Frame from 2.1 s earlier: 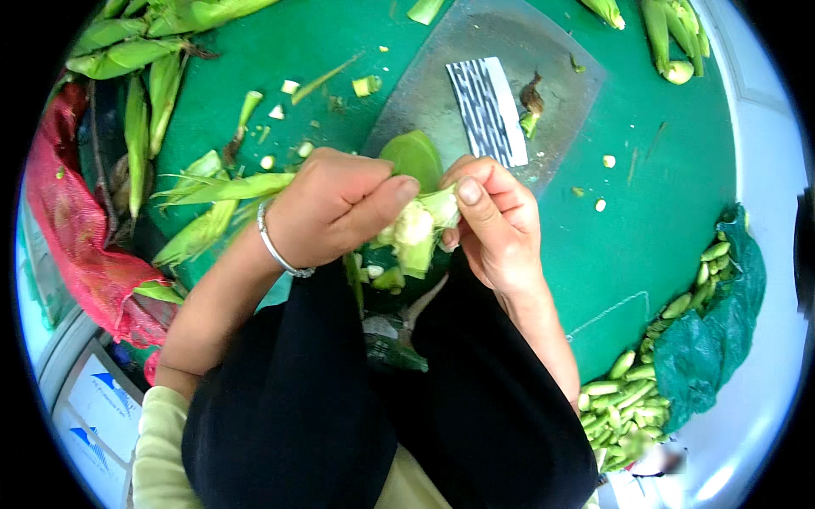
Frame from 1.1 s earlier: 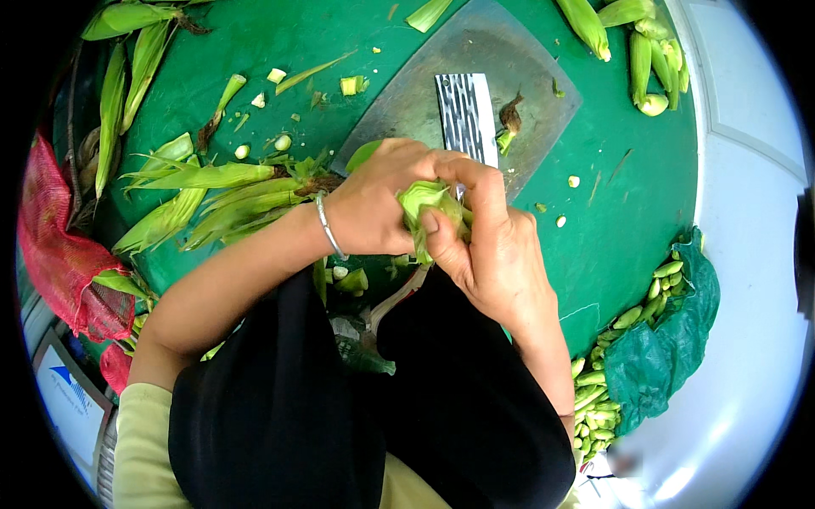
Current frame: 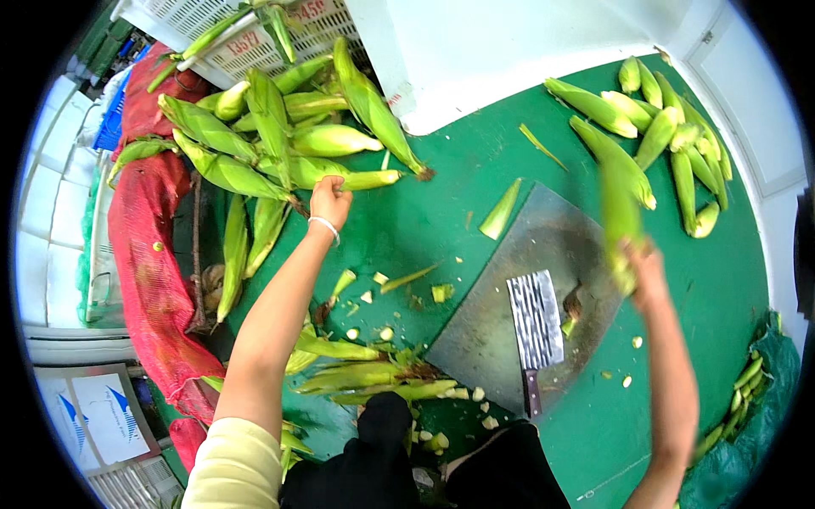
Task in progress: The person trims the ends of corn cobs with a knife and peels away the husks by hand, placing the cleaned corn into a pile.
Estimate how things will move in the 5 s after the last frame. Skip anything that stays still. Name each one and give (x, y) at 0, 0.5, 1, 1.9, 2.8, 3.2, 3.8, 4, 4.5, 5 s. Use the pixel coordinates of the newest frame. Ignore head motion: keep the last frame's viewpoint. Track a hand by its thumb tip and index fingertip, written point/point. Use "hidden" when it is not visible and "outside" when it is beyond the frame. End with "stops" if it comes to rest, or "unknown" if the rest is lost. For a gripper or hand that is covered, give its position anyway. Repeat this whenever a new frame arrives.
cleaver with patterned blade: (535, 331) (535, 328) (553, 354) (687, 339) (478, 399) (424, 403) (561, 351) (545, 314) (544, 299) (522, 315)
corn cob with opened husk: (619, 223) (623, 184) stops
green corn cob with long stalk: (325, 174) (328, 185) (433, 264) (466, 321) (260, 216) (447, 250) (483, 303) (488, 309) (472, 309) (504, 374)
left hand: (345, 194)/(337, 179) (325, 179)/(330, 166) (397, 307)/(383, 258) (399, 337)/(412, 303) (203, 265)/(224, 279) (367, 258)/(389, 201) (455, 324)/(481, 278) (458, 329)/(489, 284) (443, 333)/(464, 292) (478, 378)/(498, 332)
right hand: (622, 240)/(628, 237) (542, 398)/(560, 372) (551, 418)/(568, 410) (591, 381)/(569, 385) (479, 422)/(479, 427) (465, 448)/(480, 445) (549, 424)/(545, 434) (545, 372)/(537, 388) (552, 349)/(528, 373) (523, 387)/(533, 402)

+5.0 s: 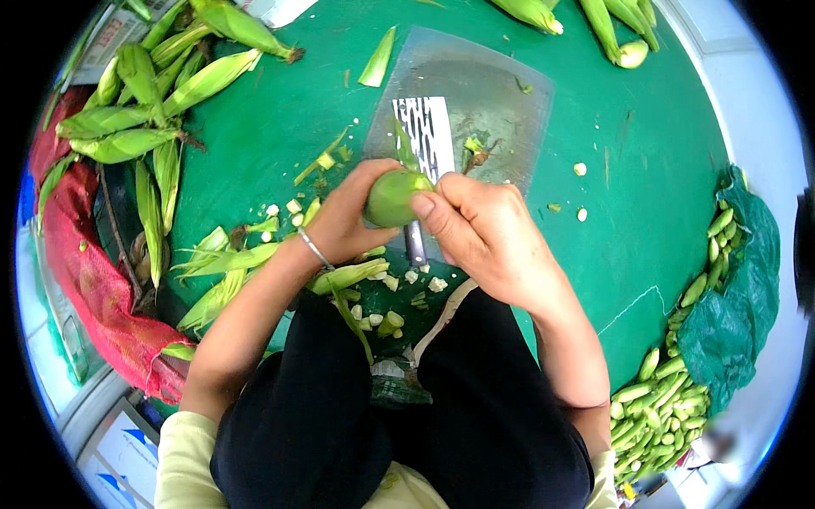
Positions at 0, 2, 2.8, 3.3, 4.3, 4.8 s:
cleaver with patterned blade: (423, 146) (423, 146) (423, 146) (426, 182) (329, 199) (422, 171)
green corn cob with long stalk: (397, 197) (385, 210) outside hidden hidden hidden
slender green corn cob: (149, 216) (149, 216) (149, 216) (149, 216) (155, 223) (312, 175)
bunch of loose corn husks: (236, 270) (236, 270) (236, 270) (251, 307) (249, 352) (249, 352)
left hand: (393, 228)/(395, 165) (412, 236)/(400, 194) (349, 275)/(340, 217) (308, 290)/(294, 266) (192, 219)/(171, 220) (279, 216)/(268, 171)
right hand: (420, 202)/(448, 226) (442, 210)/(405, 188) (548, 38)/(572, 27) (434, 239)/(460, 215) (436, 277)/(451, 272) (477, 259)/(488, 258)

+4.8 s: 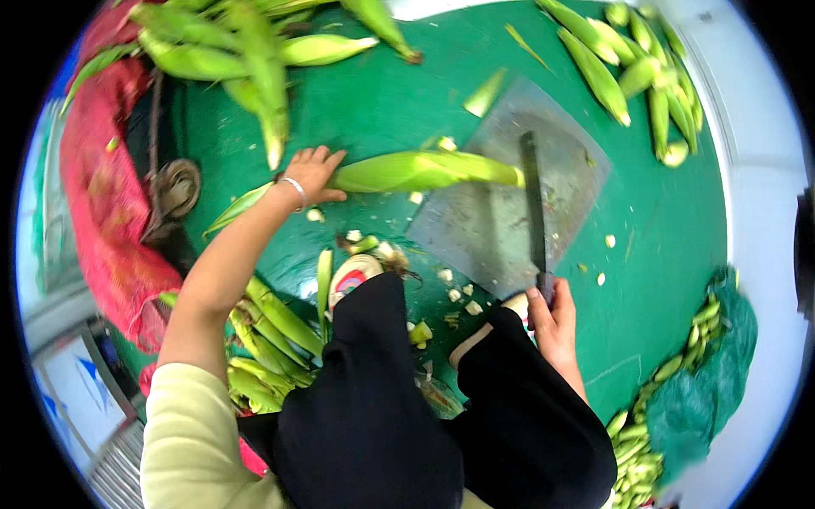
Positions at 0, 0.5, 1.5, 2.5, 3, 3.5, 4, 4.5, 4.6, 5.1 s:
cleaver with patterned blade: (535, 210) (533, 194) (592, 194) (613, 196) (563, 198) (574, 188) (540, 192) (515, 228) (539, 189) (521, 180)
slender green corn cob: (401, 172) (452, 200) (367, 187) (476, 224) (431, 248) (452, 192) (427, 177) (443, 162) (444, 181) (443, 181)
green husk leaf: hidden hidden hidden hidden (503, 273) (489, 323) stops
left hand: (338, 197)/(342, 150) (412, 209)/(388, 185) (312, 221)/(310, 180) (428, 259)/(428, 210) (389, 244)/(381, 252) (431, 210)/(411, 183) (413, 160)/(405, 114) (421, 190)/(445, 142) (423, 202)/(456, 158) (431, 194)/(466, 155)
right hand: (531, 293)/(537, 295) (529, 253)/(527, 266) (575, 253)/(565, 269) (558, 234)/(563, 238) (525, 264)/(536, 260) (559, 251)/(544, 263) (541, 241)/(518, 262) (522, 295)/(521, 299) (534, 262)/(527, 271) (532, 226)/(520, 247)

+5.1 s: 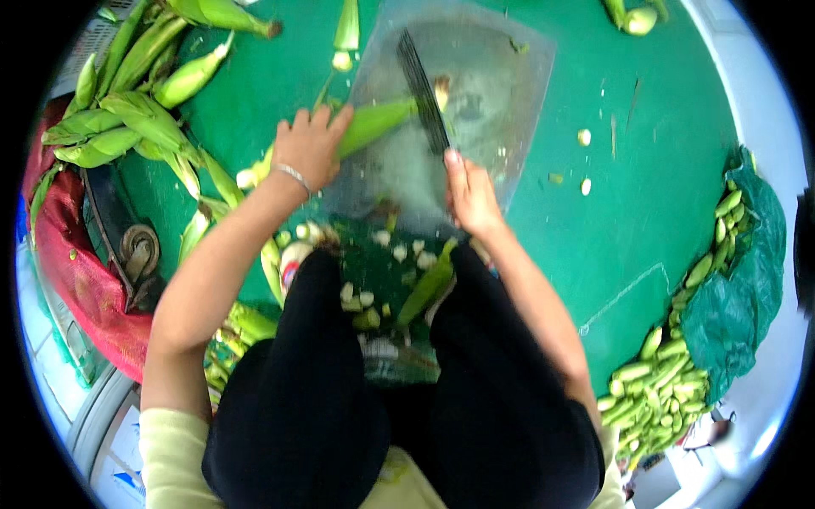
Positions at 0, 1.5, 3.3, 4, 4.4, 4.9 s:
cleaver with patterned blade: (424, 99) (426, 100) (459, 58) (373, 208) (464, 108) (459, 91)
slender green corn cob: (346, 135) (373, 122) hidden hidden hidden hidden
plump green corn cob: (148, 123) (148, 123) (336, 124) (215, 151) (339, 128) (388, 124)
long curved corn husk: hidden hidden hidden (303, 276) (335, 265) (335, 265)
left hand: (332, 157)/(349, 100) (297, 115)/(285, 110) (289, 181)/(294, 122) (167, 209)/(206, 215) (279, 179)/(282, 117) (326, 169)/(327, 111)
right hand: (455, 147)/(457, 175) (386, 164)/(408, 145) (490, 132)/(490, 154) (431, 243)/(443, 284) (491, 190)/(487, 221) (490, 137)/(481, 169)

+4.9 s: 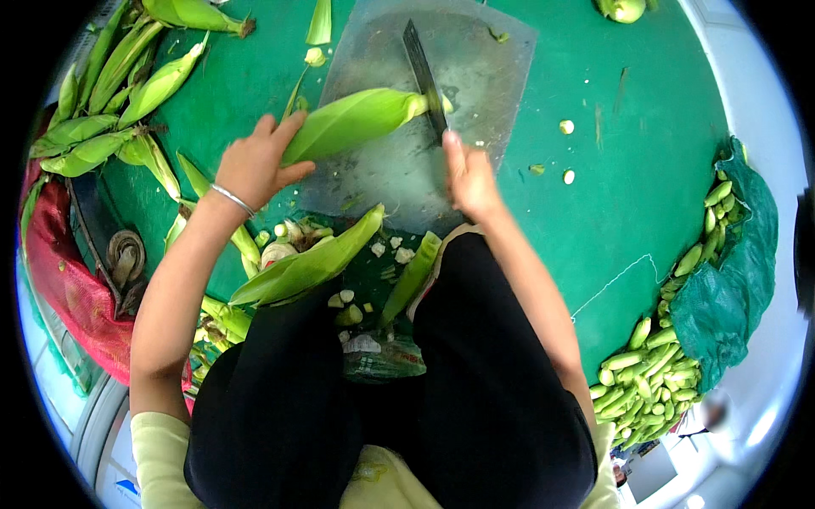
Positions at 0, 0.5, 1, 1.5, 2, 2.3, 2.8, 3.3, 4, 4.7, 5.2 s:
cleaver with patterned blade: (425, 84) (442, 117) (436, 75) (411, 101) (393, 112) stops
plump green corn cob: (346, 125) (299, 99) (335, 130) (303, 146) (205, 239) (134, 232) (122, 240) (108, 326) (170, 297) (196, 258) (112, 228)
left hand: (294, 171)/(292, 114) (318, 121)/(272, 78) (310, 169)/(353, 112) (316, 192)/(306, 132) (340, 211)/(312, 146) (289, 204)/(266, 141) (234, 186)/(214, 159) (240, 211)/(250, 194) (286, 201)/(295, 197) (354, 216)/(325, 162) (211, 177)/(221, 152)
right hand: (457, 129)/(451, 162) (463, 175)/(451, 212) (466, 144)/(455, 184) (432, 157)/(444, 180) (327, 170)/(364, 210) (284, 186)/(306, 211) (268, 203)/(300, 204) (278, 218)/(273, 192) (377, 227)/(378, 198) (322, 231)/(385, 227) (341, 279)/(315, 206)

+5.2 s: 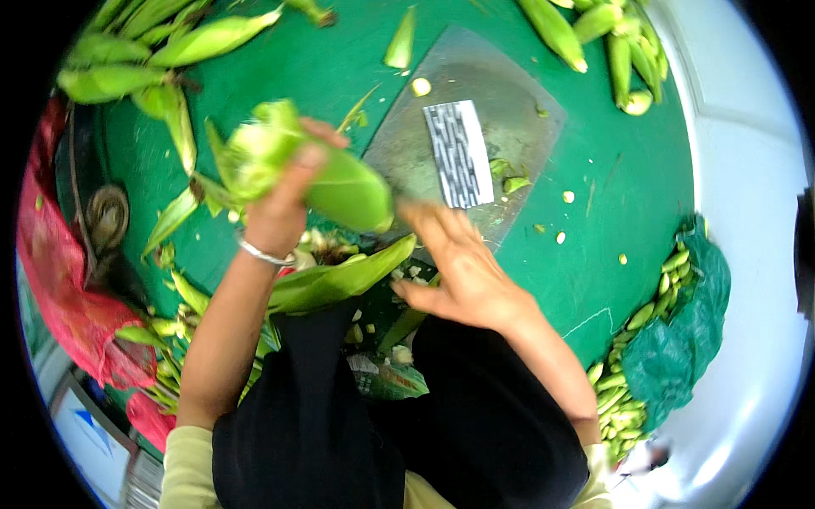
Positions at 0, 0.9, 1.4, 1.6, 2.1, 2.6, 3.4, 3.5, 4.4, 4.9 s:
cleaver with patterned blade: (460, 159) (460, 159) (489, 164) (531, 172) (607, 274) (481, 159) (487, 203) (492, 204) (616, 159) (480, 145)
green corn cob with pale stalk: (166, 107) (166, 107) (166, 107) (166, 107) (166, 107) (169, 106) (276, 136) (277, 131) (390, 161) (354, 189)
green husk leaf: (402, 328) (402, 328) (402, 328) (412, 296) hidden hidden hidden hidden hidden hidden
long curved corn husk: (341, 279) (315, 262) (227, 279) (188, 287) (171, 276) hidden hidden hidden hidden hidden
left hand: (323, 161)/(331, 138) (305, 282)/(328, 237) (244, 278)/(236, 240) (411, 323)/(441, 310) (237, 261)/(230, 242) (171, 100)/(161, 116) (211, 135)/(227, 98) (210, 137)/(221, 102) (333, 187)/(300, 169) (289, 180)/(294, 223)
right hand: (405, 298)/(399, 225) (531, 153)/(534, 141) (490, 251)/(499, 239) (528, 250)/(529, 256) (572, 333)/(577, 341) (494, 273)/(500, 276) (487, 303)/(493, 306) (486, 304)/(494, 307) (586, 252)/(541, 249) (484, 203)/(467, 231)

